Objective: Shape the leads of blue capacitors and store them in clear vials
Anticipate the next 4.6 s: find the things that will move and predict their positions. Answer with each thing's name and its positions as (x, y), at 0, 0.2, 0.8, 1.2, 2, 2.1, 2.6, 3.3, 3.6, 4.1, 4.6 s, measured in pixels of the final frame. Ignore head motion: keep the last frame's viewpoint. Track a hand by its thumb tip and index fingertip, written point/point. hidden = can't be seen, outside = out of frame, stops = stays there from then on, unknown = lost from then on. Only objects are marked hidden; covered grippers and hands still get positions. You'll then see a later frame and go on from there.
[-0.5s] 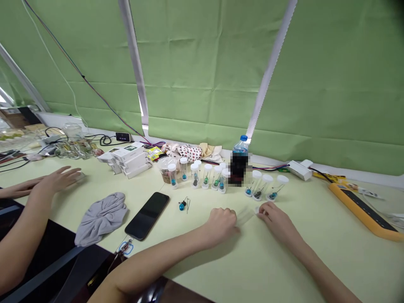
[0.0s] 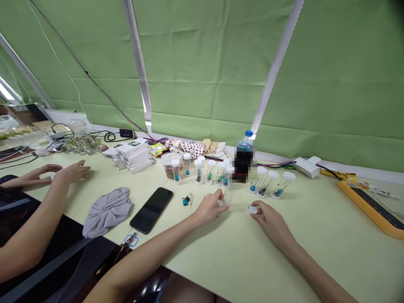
blue cylindrical component: (185, 202) (185, 202) (185, 199) (207, 225) (248, 238) (248, 235) (240, 219) (238, 215) (240, 216) (242, 220) (244, 223)
black knob screw: (187, 199) (187, 199) (187, 199) (187, 199) (187, 199) (187, 199) (251, 230) (257, 223) (261, 219) (260, 224) (254, 228)
left hand: (228, 207)/(223, 202) (229, 209)/(223, 200) (173, 209)/(176, 203) (190, 222)/(190, 214) (252, 246)/(252, 235) (251, 241)/(252, 236) (243, 215)/(243, 215) (245, 223)/(241, 215) (245, 222)/(241, 215) (249, 228)/(247, 220) (250, 227)/(250, 224)
right hand: (255, 214)/(253, 208) (254, 212)/(251, 205) (182, 202)/(182, 195) (205, 225)/(204, 227) (259, 220)/(253, 223) (257, 221)/(252, 225) (254, 229)/(253, 233) (261, 223)/(259, 225) (263, 218)/(262, 222) (262, 225)/(252, 219) (260, 232)/(254, 227)

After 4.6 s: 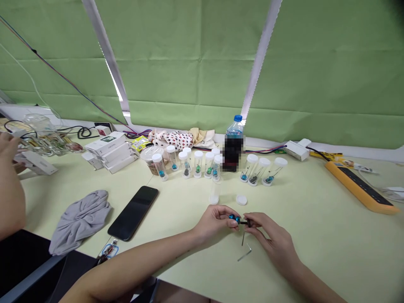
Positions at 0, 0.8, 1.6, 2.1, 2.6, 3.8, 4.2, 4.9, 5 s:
left hand: (240, 224)/(240, 219) (242, 228)/(242, 225) (242, 231)/(241, 223) (240, 231)/(243, 224) (241, 233)/(244, 225) (241, 228)/(240, 219) (242, 230)/(242, 222) (241, 226)/(239, 218) (241, 227)/(239, 219)
right hand: (251, 227)/(245, 222) (250, 231)/(244, 232) (247, 231)/(245, 228) (246, 230)/(246, 228) (247, 227)/(249, 229) (248, 228)/(244, 223) (248, 228)/(243, 226) (250, 228)/(247, 222) (250, 228)/(247, 223)

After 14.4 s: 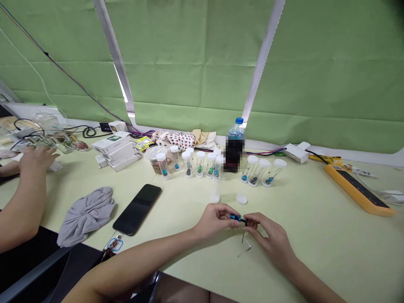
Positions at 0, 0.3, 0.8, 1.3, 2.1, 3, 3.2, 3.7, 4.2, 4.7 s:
right hand: (248, 227)/(245, 221) (248, 227)/(244, 221) (252, 225)/(244, 219) (259, 228)/(245, 219) (257, 228)/(245, 223) (265, 231)/(249, 215) (260, 229)/(246, 214) stops

